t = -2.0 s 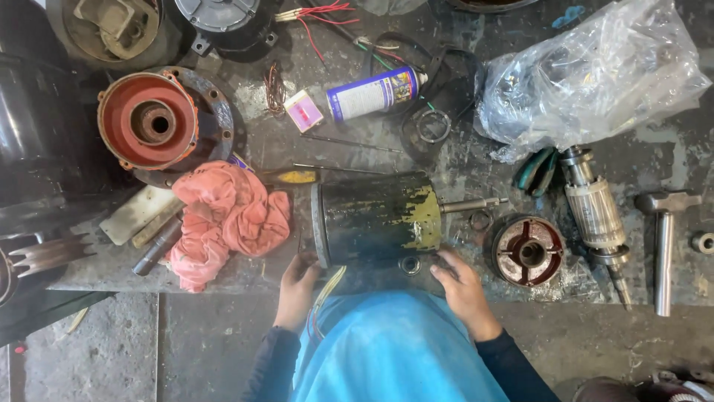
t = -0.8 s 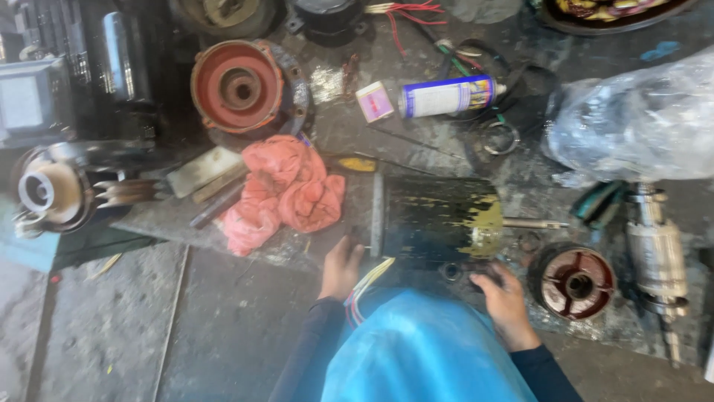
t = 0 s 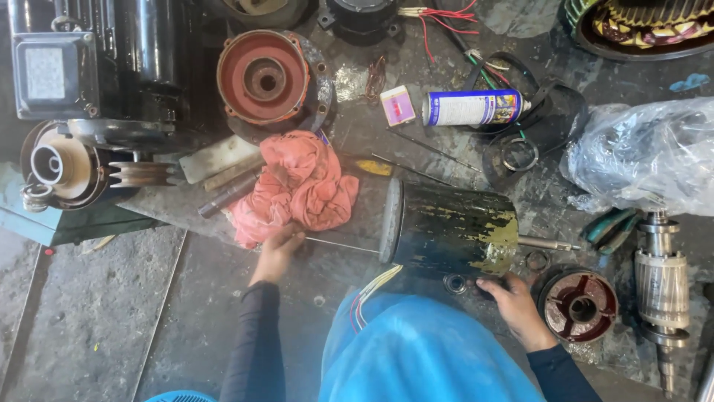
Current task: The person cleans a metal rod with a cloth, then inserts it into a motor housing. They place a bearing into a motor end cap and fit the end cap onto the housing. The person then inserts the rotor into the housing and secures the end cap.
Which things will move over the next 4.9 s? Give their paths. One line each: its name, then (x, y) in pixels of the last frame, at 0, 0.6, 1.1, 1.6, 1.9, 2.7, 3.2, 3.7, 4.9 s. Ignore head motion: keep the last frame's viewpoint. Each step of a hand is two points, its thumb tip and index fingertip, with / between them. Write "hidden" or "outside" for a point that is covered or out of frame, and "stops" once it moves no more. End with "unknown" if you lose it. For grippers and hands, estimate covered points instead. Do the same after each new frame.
black motor housing with chipped yellow paint: (457, 229) (457, 229) (452, 225) (450, 227) (455, 230) (450, 230) (452, 241) (478, 235) (461, 232)
rotor with shaft and grey end cap: (390, 221) (390, 221) (390, 214) (388, 217) (391, 218) (387, 215) (389, 225) (409, 221) (392, 216)
long thin metal bolt: (338, 245) (222, 233) (429, 160) (439, 161) stops
long thin metal bolt: hidden hidden hidden hidden hidden hidden (379, 201) (377, 197) (351, 198)
pink cloth: (295, 186) (295, 186) (295, 186) (295, 186) (295, 186) (295, 186) (295, 186) (295, 186) (250, 178)
left hand: (302, 236)/(302, 246) (206, 233)/(209, 231) (393, 144)/(396, 146) (379, 174)/(374, 174) (400, 206)/(388, 194) (394, 196)/(390, 188) (381, 205)/(379, 199) (381, 202)/(380, 196) (308, 196)/(317, 181)
right hand: (480, 280)/(481, 284) (487, 278)/(482, 266) (501, 257)/(499, 247) (510, 234)/(509, 222) (509, 242)/(502, 240) (506, 233)/(495, 221) (512, 245)/(509, 225) (520, 248)/(525, 205) (506, 202)/(519, 202)

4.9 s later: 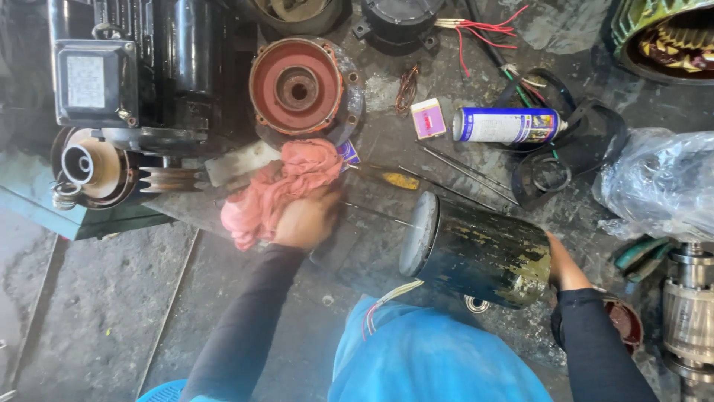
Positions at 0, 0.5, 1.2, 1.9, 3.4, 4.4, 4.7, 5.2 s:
black motor housing with chipped yellow paint: (486, 252) (477, 257) (464, 256) (475, 257) stops
rotor with shaft and grey end cap: (418, 233) (414, 237) (408, 241) (425, 239) (418, 237) (403, 241) (396, 236) (396, 239)
long thin metal bolt: (379, 214) (372, 216) (499, 189) (466, 168) stops
pink cloth: (279, 190) (285, 194) (302, 199) stops
left hand: (336, 211)/(345, 196) (343, 208)/(346, 205) (461, 182)/(464, 180) (439, 180)/(437, 171) (448, 203)/(444, 196) (425, 202)/(428, 197) (409, 194)/(411, 200) (406, 198)/(407, 202)
right hand: (534, 224)/(545, 223) (526, 233)/(534, 226) (523, 260)/(518, 230) (551, 254)/(542, 243) (562, 270)/(573, 304) (549, 266)/(560, 299) (541, 267)/(550, 296) (568, 273)/(564, 268)

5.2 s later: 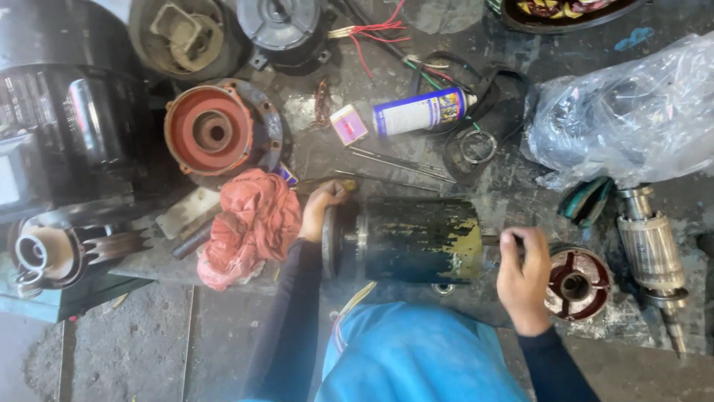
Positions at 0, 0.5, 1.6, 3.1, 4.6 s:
rotor with shaft and grey end cap: (340, 240) (342, 240) (367, 286) (369, 269) (359, 275)
left hand: (340, 200)/(342, 203) (336, 202)/(338, 203) (364, 281)/(361, 283) (345, 254)/(338, 262) (381, 273)/(371, 258)
right hand: (500, 233)/(498, 228) (478, 227)/(463, 239) (469, 192)/(470, 206) (377, 255)/(385, 256) (367, 264)/(388, 259)

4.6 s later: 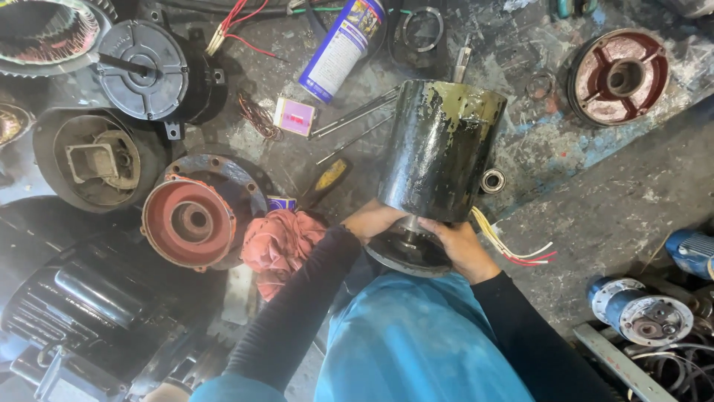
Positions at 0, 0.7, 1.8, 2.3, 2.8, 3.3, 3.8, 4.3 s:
rotor with shaft and grey end cap: (411, 234) (412, 245) (410, 265) (404, 289) (406, 320) (423, 365) (402, 353) (356, 289)
left hand: (426, 220)/(409, 211) (442, 234)/(414, 233) (437, 251)/(412, 228) (429, 281)/(404, 253) (432, 313)/(405, 283) (454, 375)/(419, 329) (423, 361)/(389, 321) (389, 317)/(338, 261)
right hand: (409, 221)/(425, 201) (405, 248)/(414, 238) (395, 288)/(407, 256) (387, 315)/(401, 277) (390, 347)/(403, 304) (413, 396)/(423, 349) (404, 397)/(408, 341) (372, 336)/(360, 266)

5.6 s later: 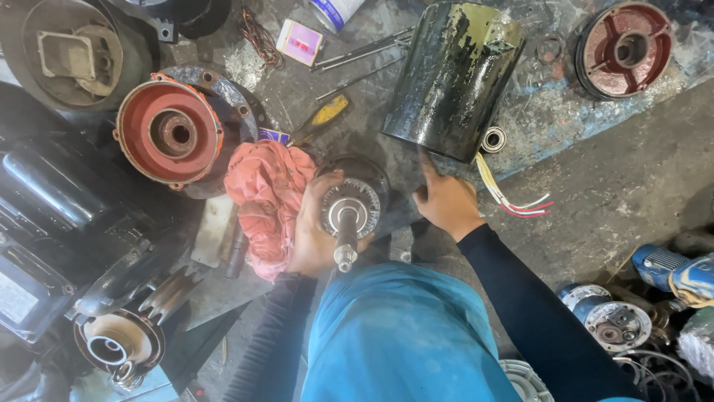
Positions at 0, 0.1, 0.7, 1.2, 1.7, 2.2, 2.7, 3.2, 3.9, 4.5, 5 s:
rotor with shaft and grey end cap: (351, 209) (351, 208) (350, 209) (350, 209) (350, 208) (351, 209) (352, 210) (350, 209) (358, 216) (299, 189) (276, 220)
left hand: (372, 232)/(339, 179) (373, 232)/(339, 179) (372, 235)/(339, 180) (372, 235)/(340, 179) (372, 235)/(340, 179) (373, 238)/(341, 178) (376, 238)/(341, 178) (378, 234)/(333, 180) (373, 232)/(358, 184) (166, 221)/(203, 256) (170, 299)/(192, 323)
right hand: (418, 191)/(420, 150) (419, 192)/(422, 151) (421, 192)/(424, 148) (418, 191)/(424, 150) (416, 190)/(421, 148) (414, 186)/(418, 153) (411, 195)/(412, 153) (409, 191)/(412, 151) (425, 232)/(418, 199) (366, 220)/(379, 177) (339, 198)/(323, 172)

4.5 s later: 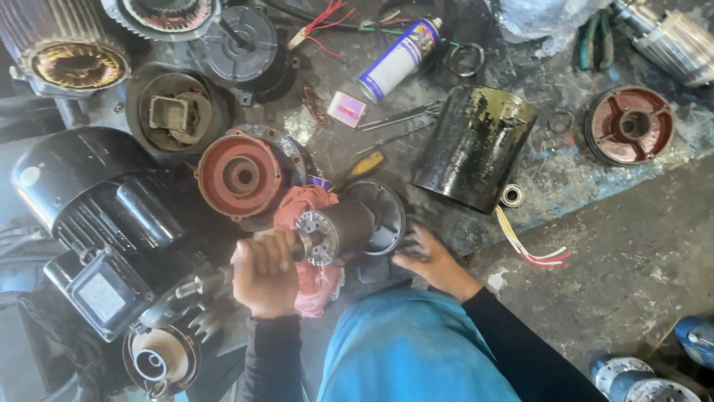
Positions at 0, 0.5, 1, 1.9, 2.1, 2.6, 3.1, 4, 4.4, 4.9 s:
rotor with shaft and grey end cap: (340, 229) (316, 255) (329, 268) (392, 220) (381, 234) (352, 237) (385, 259) (382, 240) (334, 243) (383, 276)
left hand: (239, 245)/(261, 278) (223, 317)/(238, 341) (244, 322)/(255, 339) (382, 224)/(394, 220) (355, 227)/(378, 231) (304, 266)/(334, 210) (331, 316)/(351, 230) (339, 296)/(355, 238) (274, 231)/(304, 167) (321, 261)/(348, 218)
right hand: (395, 261)/(407, 224) (371, 240)/(357, 217) (384, 236)/(383, 237) (331, 272)/(301, 252) (320, 292)/(302, 271) (356, 290)/(343, 281) (398, 241)/(402, 179) (397, 181)/(382, 160) (376, 280)/(369, 232) (481, 342)/(489, 306)

